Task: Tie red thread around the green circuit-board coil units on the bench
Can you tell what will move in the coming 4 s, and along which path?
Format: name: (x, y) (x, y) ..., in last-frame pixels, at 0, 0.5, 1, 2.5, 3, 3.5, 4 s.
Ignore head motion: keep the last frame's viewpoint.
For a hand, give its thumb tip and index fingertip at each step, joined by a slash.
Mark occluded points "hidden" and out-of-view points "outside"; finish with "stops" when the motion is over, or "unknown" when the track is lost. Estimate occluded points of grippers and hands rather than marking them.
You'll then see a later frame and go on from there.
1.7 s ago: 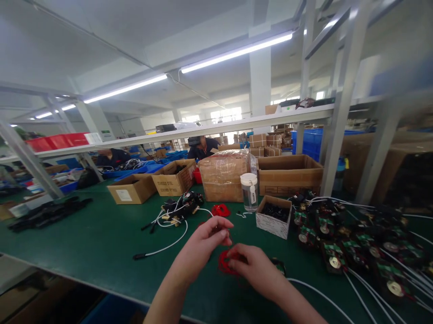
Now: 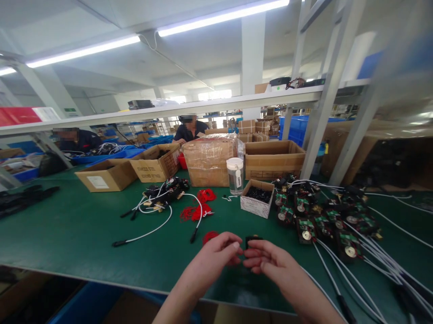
thin red thread loop: (242, 254) (253, 253) (254, 249) (258, 267) hidden hidden hidden
left hand: (242, 245)/(244, 244) (254, 252)/(255, 248) (256, 237)/(253, 235) (255, 282)/(265, 248) (271, 321)/(279, 282) (268, 316)/(277, 277) (260, 309)/(274, 265)
right hand: (258, 268)/(246, 247) (266, 264)/(252, 243) (263, 265)/(250, 244) (262, 278)/(263, 285) (263, 316)/(261, 314) (264, 293)/(253, 290) (264, 307)/(254, 296)

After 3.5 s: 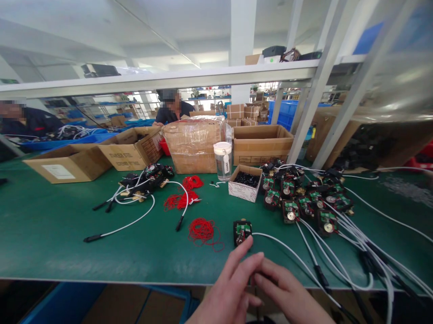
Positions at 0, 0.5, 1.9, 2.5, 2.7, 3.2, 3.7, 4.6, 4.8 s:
thin red thread loop: hidden hidden (245, 245) (242, 232) (241, 228) (243, 224) stops
left hand: (254, 297)/(265, 260) (247, 294)/(262, 251) (236, 250)/(241, 254) (231, 232)/(236, 236) (230, 227)/(235, 231) (232, 224)/(235, 229) (230, 225)/(236, 229) (234, 223)/(239, 225) (235, 224)/(239, 224)
right hand: (251, 276)/(240, 273) (251, 289)/(241, 279) (252, 246)/(251, 251) (250, 231)/(248, 236) (250, 229)/(247, 234) (251, 228)/(248, 232) (250, 225)/(247, 227) stops

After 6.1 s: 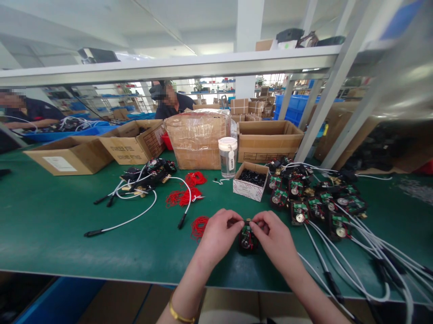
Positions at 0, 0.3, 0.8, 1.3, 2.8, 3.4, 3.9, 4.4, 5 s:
small black plastic piece: hidden hidden hidden hidden hidden hidden (263, 197) (292, 246) (277, 244)
left hand: (240, 223)/(244, 224) (241, 223)/(244, 224) (239, 226)/(243, 224) (237, 240)/(242, 222) (246, 258)/(245, 224) (246, 255)/(246, 225) stops
right hand: (252, 223)/(253, 226) (255, 221)/(253, 225) (258, 227)/(253, 225) (261, 243)/(252, 223) (263, 180)/(258, 181) (246, 177)/(248, 173) (262, 199)/(261, 199) (292, 250)/(289, 236) (279, 244)/(276, 243)

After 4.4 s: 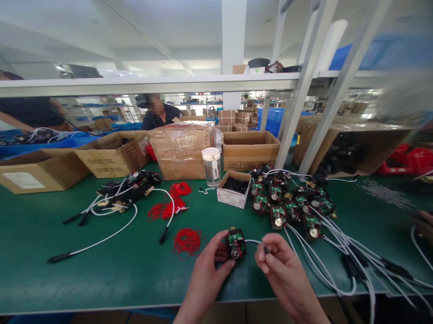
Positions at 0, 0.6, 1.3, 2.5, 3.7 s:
black coil unit with green circuit board and white cable: (235, 244) (236, 245) (235, 246) (235, 243) (259, 225)
small black plastic piece: (266, 250) (255, 251) (240, 246) hidden hidden
left hand: (231, 263)/(228, 233) (230, 264)/(228, 234) (233, 260)/(233, 231) (235, 258)/(234, 230) (168, 230)/(170, 220)
right hand: (266, 255)/(264, 241) (256, 250)/(254, 250) (240, 247)/(240, 247) (258, 249)/(255, 239) unknown

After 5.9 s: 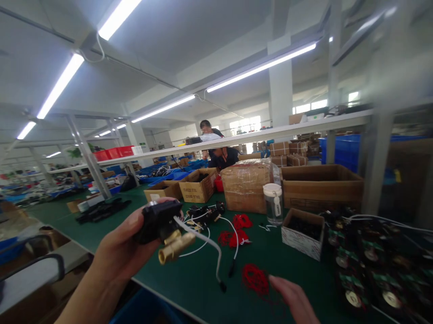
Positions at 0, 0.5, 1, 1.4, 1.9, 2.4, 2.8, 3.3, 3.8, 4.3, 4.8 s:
black coil unit with green circuit board and white cable: (160, 221) (265, 289) (315, 287) (310, 288) (312, 294) stops
left hand: (143, 201)/(166, 202) outside/(283, 280) (317, 305)/(341, 308) (308, 320)/(305, 267) (316, 313)/(308, 272) (321, 314)/(309, 273) (247, 283)/(249, 276) (274, 318)/(277, 313) (265, 276)/(268, 285) (274, 300)/(274, 305) (264, 283)/(267, 290)

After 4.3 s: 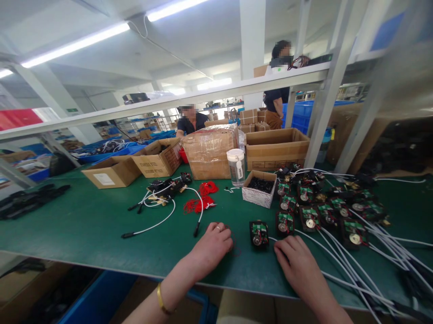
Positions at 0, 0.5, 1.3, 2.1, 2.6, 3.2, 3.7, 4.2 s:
thin red thread loop: hidden hidden hidden hidden (227, 214) (231, 211) (238, 218) (243, 219)
left hand: (230, 247)/(230, 251) (223, 238)/(225, 242) (223, 235)/(224, 237) (227, 249)/(227, 250) (222, 206)/(221, 206) (230, 205)/(227, 202) (234, 200)/(230, 207) (243, 216)/(237, 210)
right hand: (276, 248)/(274, 251) (276, 248)/(274, 252) (276, 248)/(273, 252) (276, 248)/(273, 252) (268, 234)/(264, 237) (251, 199)/(234, 211) (255, 205)/(243, 214) (254, 212)/(245, 217)

